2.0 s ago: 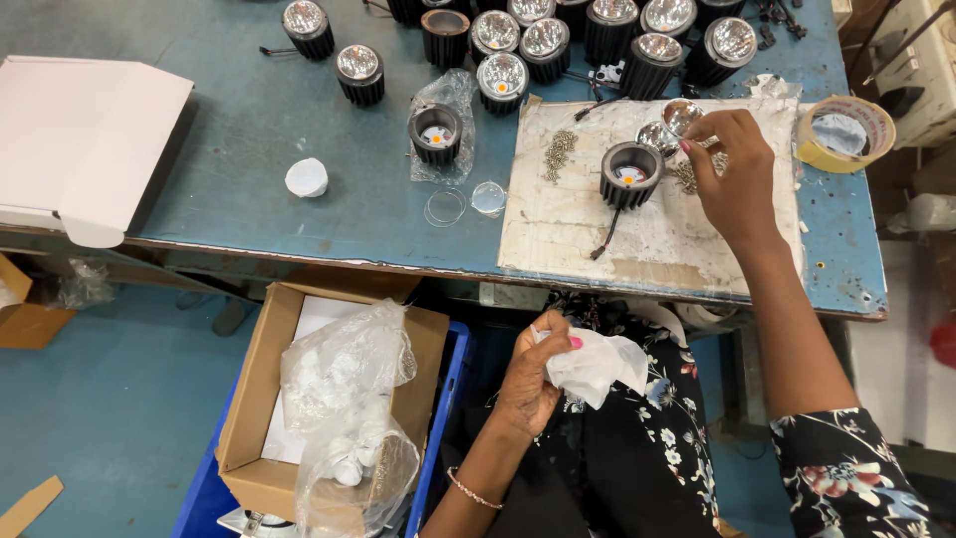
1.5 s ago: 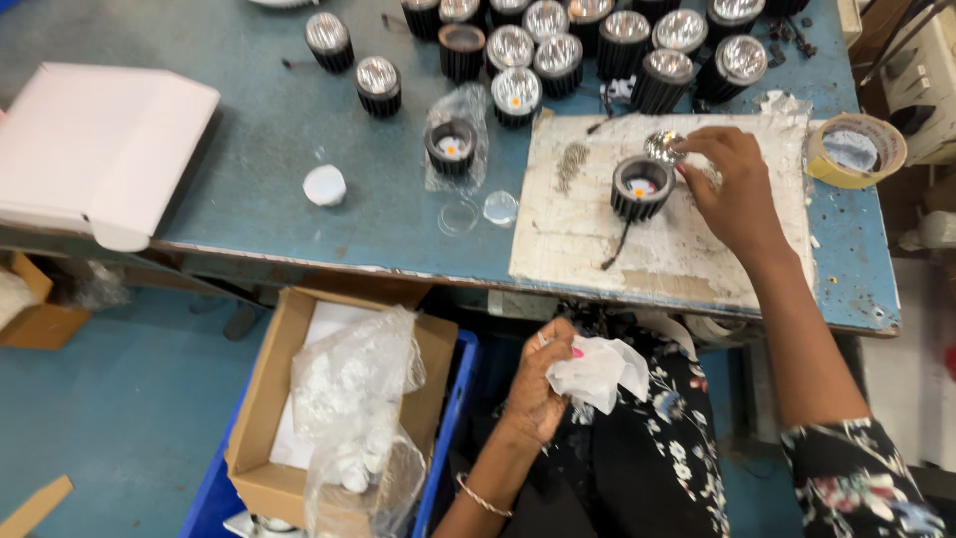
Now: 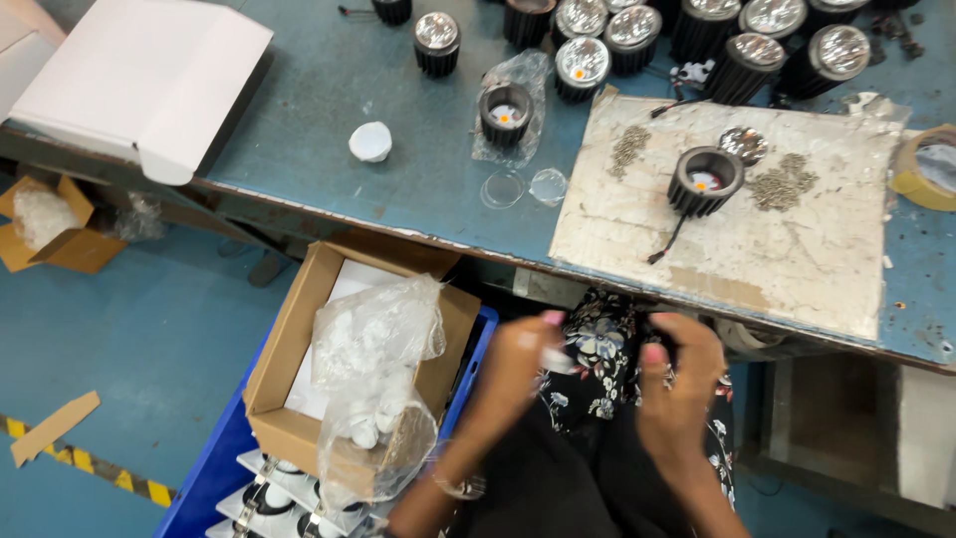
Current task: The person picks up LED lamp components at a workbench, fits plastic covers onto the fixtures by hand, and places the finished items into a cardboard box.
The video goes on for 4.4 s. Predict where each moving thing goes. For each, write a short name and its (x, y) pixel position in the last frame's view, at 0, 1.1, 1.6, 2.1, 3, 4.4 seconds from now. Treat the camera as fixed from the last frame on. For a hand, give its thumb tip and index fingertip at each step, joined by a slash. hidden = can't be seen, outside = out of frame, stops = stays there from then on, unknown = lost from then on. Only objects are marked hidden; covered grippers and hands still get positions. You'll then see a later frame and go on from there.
white tissue wrapper: (556, 359) (416, 265) hidden hidden hidden hidden
clear plastic bag of white wrappers: (376, 336) (376, 336) (366, 327) (376, 322) (373, 309) (364, 308)
left hand: (541, 322)/(551, 342) (414, 279)/(402, 266) (405, 310)/(406, 298) (415, 291)/(417, 282) (414, 314)/(418, 313) (408, 318)/(404, 303)
right hand: (656, 344)/(666, 319) (759, 246)/(768, 239) unknown

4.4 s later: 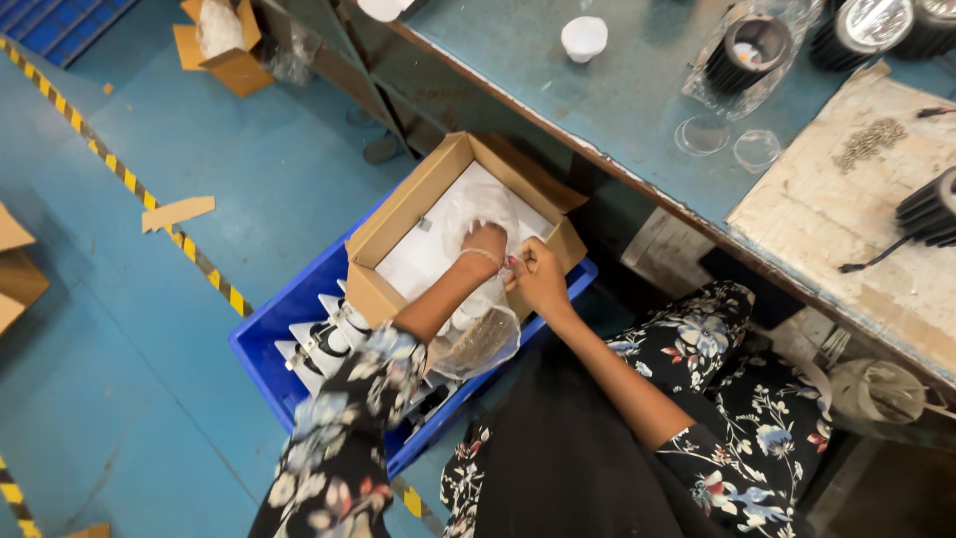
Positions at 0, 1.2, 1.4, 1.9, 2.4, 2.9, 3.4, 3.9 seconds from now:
clear plastic bag of white wrappers: (478, 224) (519, 237) stops
clear plastic bag of lenses: (475, 332) (475, 332) (475, 332) (475, 332) (461, 323) (451, 316) (432, 299) (452, 294)
clear round lens disc: (701, 134) hidden hidden (573, 203) hidden hidden hidden hidden
clear round lens disc: (756, 148) (712, 136) (709, 135) (699, 146) (526, 274) hidden hidden hidden
left hand: (501, 253)/(500, 239) (693, 167)/(691, 129) (687, 169)/(693, 121) (567, 201)/(565, 181) (439, 330)/(446, 331) (456, 292)/(445, 299) (447, 280)/(435, 287) (452, 281)/(441, 286)
right hand: (512, 259)/(515, 261) (694, 151)/(724, 119) (681, 161)/(714, 122) (679, 166)/(732, 102) (526, 284)/(516, 270) (466, 332)/(472, 299) (772, 416)/(749, 404) (774, 423)/(751, 408)

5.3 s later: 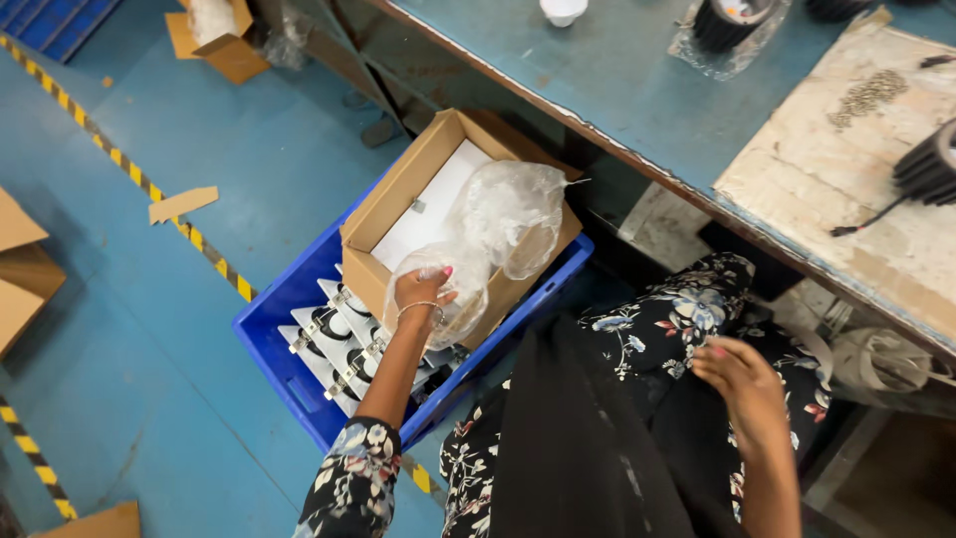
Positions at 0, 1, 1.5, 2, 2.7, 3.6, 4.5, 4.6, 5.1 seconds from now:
clear plastic bag of lenses: (442, 293) (444, 278) (441, 303) (453, 299) hidden (643, 310) stops
clear lenses in plastic wrap: hidden (504, 268) (797, 243) outside outside stops
left hand: (449, 266)/(447, 270) (480, 270)/(478, 261) (456, 275)/(459, 284) (469, 308)/(443, 309) outside outside outside outside outside
right hand: (715, 349)/(702, 340) (539, 275)/(533, 266) (806, 270)/(810, 254) outside outside outside outside outside outside

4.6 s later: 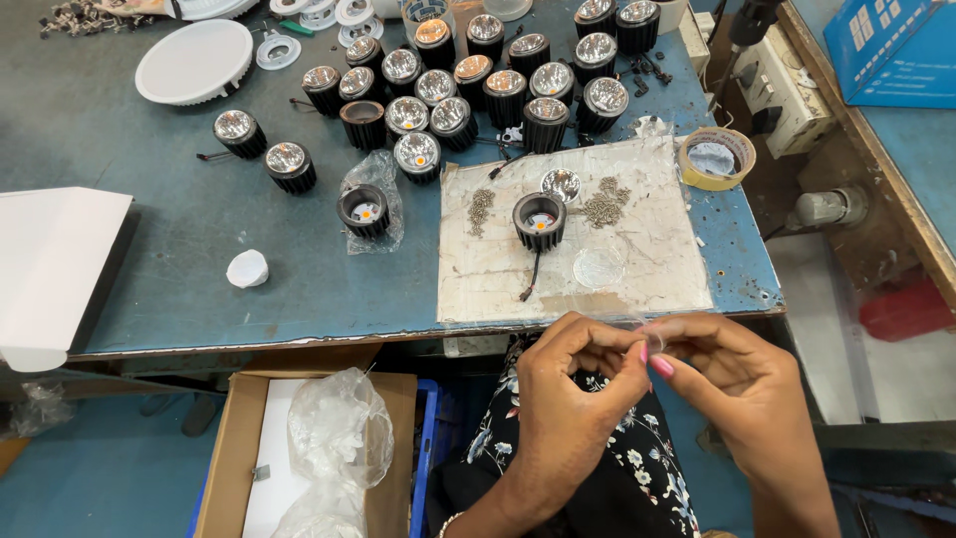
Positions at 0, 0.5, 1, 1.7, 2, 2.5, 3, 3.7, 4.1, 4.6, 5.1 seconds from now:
chrome reflector cup: (560, 185) (560, 185) (560, 185) (560, 185) (560, 185) (560, 185) (560, 185) (560, 185) (560, 185) (569, 173) (595, 310)
clear lens cover with film: (650, 342) (634, 385) (622, 366) (613, 316) (607, 329) (607, 320) (637, 334) (579, 326) (659, 317) (682, 324) (687, 318)
left hand: (645, 350)/(643, 349) (635, 372)/(628, 362) (611, 345)/(608, 352) (611, 323)/(609, 319) (596, 318)/(594, 323) (566, 324)/(569, 327) (470, 306)/(482, 308) (544, 300)/(562, 309) (581, 192)/(531, 169) (587, 198)/(558, 173) (619, 349)/(601, 284)
right hand: (663, 364)/(654, 329) (654, 382)/(657, 339) (637, 352)/(647, 311) (618, 335)/(612, 310) (622, 327)/(614, 315) (652, 312)/(644, 308) (672, 318)/(660, 317) (618, 326)/(607, 322) (697, 316)/(686, 312) (724, 326)/(711, 323) (730, 318)/(718, 317)

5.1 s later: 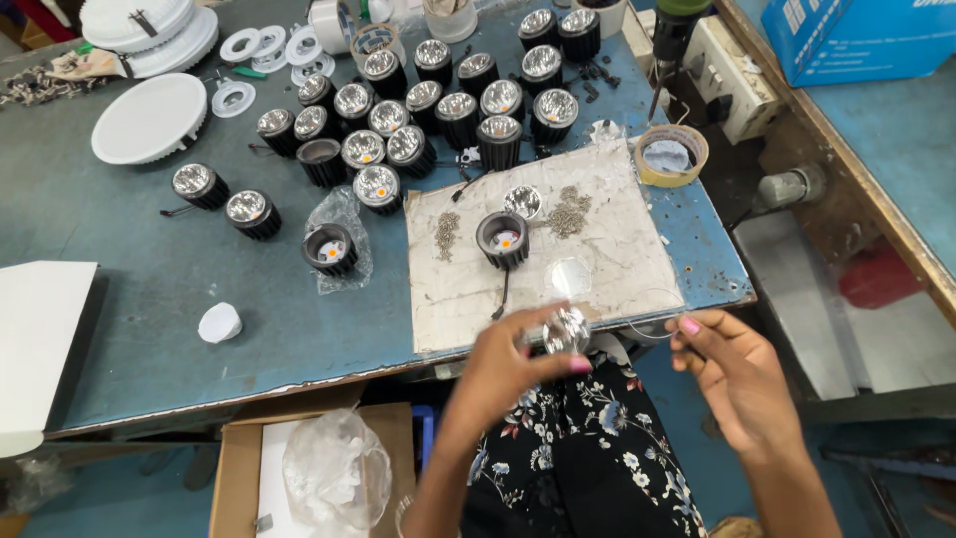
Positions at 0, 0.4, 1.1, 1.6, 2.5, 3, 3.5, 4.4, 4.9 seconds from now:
chrome reflector cup: (559, 332) (579, 375) (588, 393) (599, 378) (579, 389) (564, 395) (570, 396) (570, 395) (567, 402)
clear lens cover with film: (651, 327) (590, 367) (594, 383) (602, 371) (585, 382) (573, 385) (578, 386) (579, 386) (573, 394)
left hand: (585, 370)/(564, 304) (613, 411)/(557, 329) (616, 431)/(595, 383) (566, 382)/(562, 352) (573, 380)/(589, 354) (551, 375)/(582, 357) (561, 376)/(586, 367) (570, 384)/(580, 354) (556, 377)/(584, 372)
right hand: (692, 323)/(681, 323) (624, 388)/(622, 373) (650, 383)/(622, 332) (615, 385)/(594, 350) (596, 390)/(578, 357) (583, 393)/(568, 355) (583, 386)/(567, 360) (596, 384)/(576, 367) (579, 402)/(564, 372)

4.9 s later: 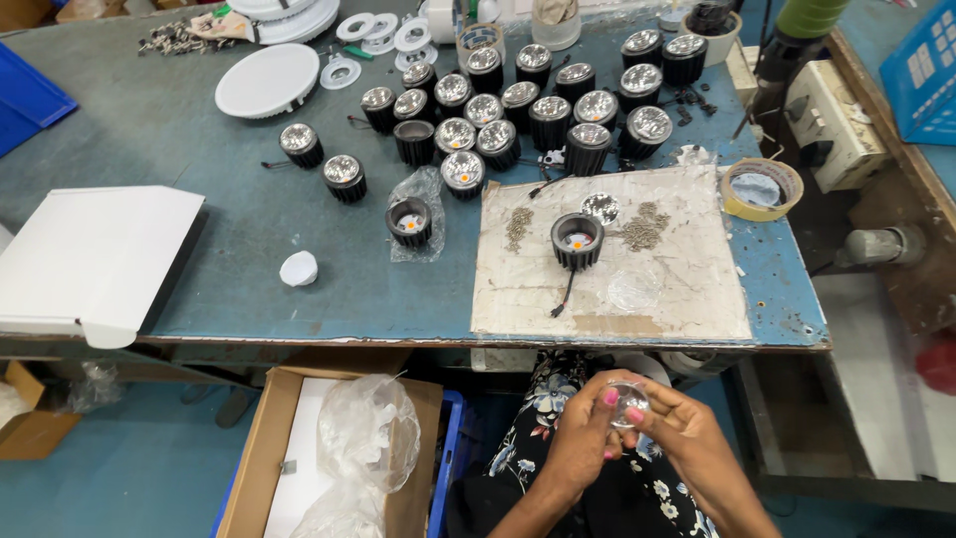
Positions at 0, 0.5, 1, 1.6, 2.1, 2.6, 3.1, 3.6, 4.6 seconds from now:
chrome reflector cup: (624, 405) (633, 408) (624, 413) (621, 401) (627, 387) (632, 384) (655, 319) (642, 291) (609, 361)
black finned LED housing with wire: (577, 241) (577, 241) (577, 241) (577, 241) (577, 241) (577, 241) (577, 241) (569, 280) (572, 302)
clear lens cover with film: (624, 403) (633, 407) (624, 412) (621, 399) (627, 386) (634, 382) (663, 319) (653, 291) (609, 361)
left hand: (612, 382)/(639, 384) (624, 399)/(641, 376) (620, 390)/(640, 391) (609, 385)/(632, 378) (619, 376)/(625, 361) (615, 375)/(624, 359) (576, 280)/(539, 287) (593, 304)/(555, 254) (584, 337)/(562, 278)
right hand: (629, 413)/(616, 382) (639, 404)/(615, 386) (636, 413)/(619, 387) (644, 405)/(621, 383) (641, 391)/(613, 374) (658, 400)/(621, 367) (664, 315)/(668, 305) (647, 311)/(638, 272) (602, 381)/(578, 293)

